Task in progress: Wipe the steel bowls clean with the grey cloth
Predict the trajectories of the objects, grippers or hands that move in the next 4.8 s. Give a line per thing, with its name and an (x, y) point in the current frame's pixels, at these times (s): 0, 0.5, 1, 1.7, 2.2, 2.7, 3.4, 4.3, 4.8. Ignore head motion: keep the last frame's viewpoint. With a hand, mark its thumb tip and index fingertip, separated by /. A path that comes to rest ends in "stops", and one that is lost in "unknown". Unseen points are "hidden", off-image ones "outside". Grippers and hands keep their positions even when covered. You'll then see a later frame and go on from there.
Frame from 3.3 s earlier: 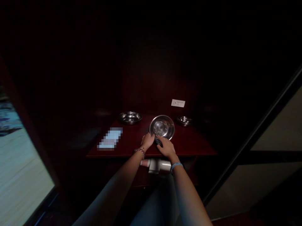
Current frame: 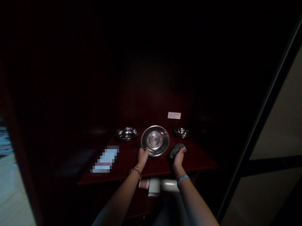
large steel bowl: (155, 141) (153, 140) (152, 138) (152, 137) (157, 139) (160, 142) (157, 140) (162, 140) (163, 142)
grey cloth: (176, 150) (169, 152) (161, 154) (158, 151) (156, 151) (159, 151) (159, 149) stops
left hand: (148, 148)/(148, 146) (149, 146)/(148, 144) (147, 146)/(148, 144) (147, 147)/(149, 145) (150, 145)/(151, 144) (159, 152)/(158, 150) (153, 148)/(154, 146) (158, 150)/(158, 149) (159, 151)/(159, 150)

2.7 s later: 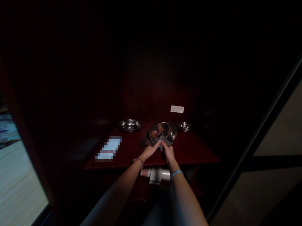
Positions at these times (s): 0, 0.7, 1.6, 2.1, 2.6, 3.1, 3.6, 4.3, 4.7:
left hand: (160, 143)/(159, 141) (155, 139)/(156, 138) (160, 141)/(160, 141) (161, 142)/(161, 142) (158, 139)/(159, 140) (154, 136)/(155, 133) (161, 143)/(160, 141) (157, 138)/(158, 137) (153, 136)/(155, 137)

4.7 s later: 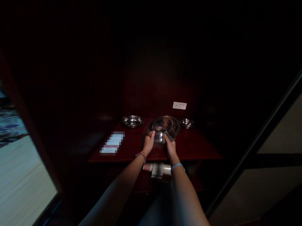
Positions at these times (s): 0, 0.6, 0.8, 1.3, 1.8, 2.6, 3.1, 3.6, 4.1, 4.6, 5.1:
left hand: (154, 132)/(157, 133) (161, 137)/(161, 134) (161, 136)/(161, 133) (157, 134)/(158, 133) (162, 138)/(161, 136) (157, 133)/(159, 133) (158, 134)/(160, 133) (161, 137)/(161, 135) (160, 135)/(160, 133) (156, 133)/(159, 133) (161, 136)/(161, 133)

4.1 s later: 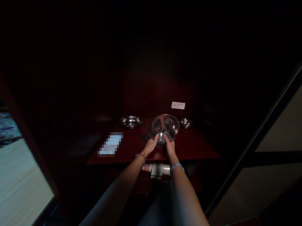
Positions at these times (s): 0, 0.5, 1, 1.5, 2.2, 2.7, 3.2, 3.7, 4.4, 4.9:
left hand: (158, 135)/(158, 133) (155, 133)/(158, 133) (160, 136)/(160, 133) (159, 137)/(160, 135) (156, 134)/(156, 136) (160, 137)/(160, 133) (160, 137)/(161, 136) (156, 134)/(158, 137) (162, 138)/(162, 135) (159, 135)/(158, 141)

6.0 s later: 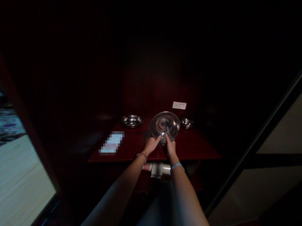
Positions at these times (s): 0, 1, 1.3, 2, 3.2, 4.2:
left hand: (161, 137)/(161, 134) (161, 135)/(161, 134) (164, 139)/(164, 136) (161, 136)/(162, 139) (160, 135)/(160, 138) (162, 137)/(162, 141)

